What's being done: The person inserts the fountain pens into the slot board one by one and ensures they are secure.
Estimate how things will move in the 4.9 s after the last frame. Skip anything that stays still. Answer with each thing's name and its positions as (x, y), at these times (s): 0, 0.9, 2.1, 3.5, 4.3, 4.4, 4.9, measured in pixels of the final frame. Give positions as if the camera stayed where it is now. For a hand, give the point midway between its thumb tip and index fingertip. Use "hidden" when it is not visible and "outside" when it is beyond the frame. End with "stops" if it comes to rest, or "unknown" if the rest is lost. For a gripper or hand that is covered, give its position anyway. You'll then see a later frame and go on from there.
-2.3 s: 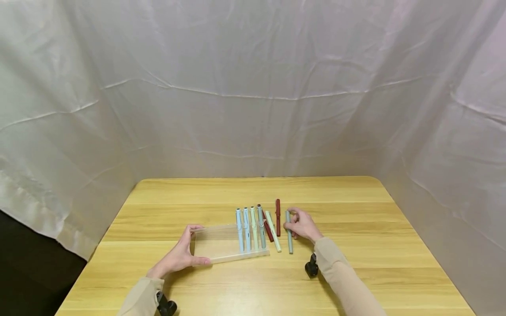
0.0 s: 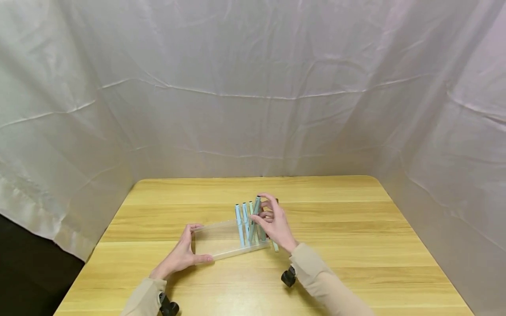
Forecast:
grey-green fountain pen: (255, 220) (236, 227) stops
right hand: (256, 206) (235, 216) (231, 219) (232, 216) (266, 205) (272, 204) (282, 207)

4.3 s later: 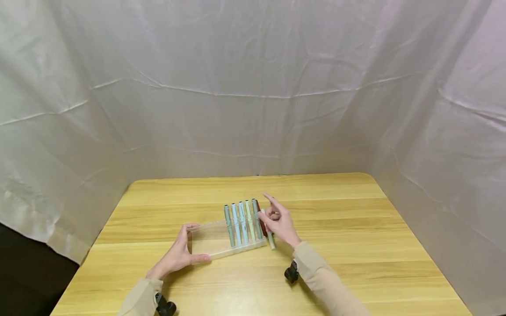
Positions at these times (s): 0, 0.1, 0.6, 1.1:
right hand: (262, 204) (268, 203) (278, 206) (279, 204)

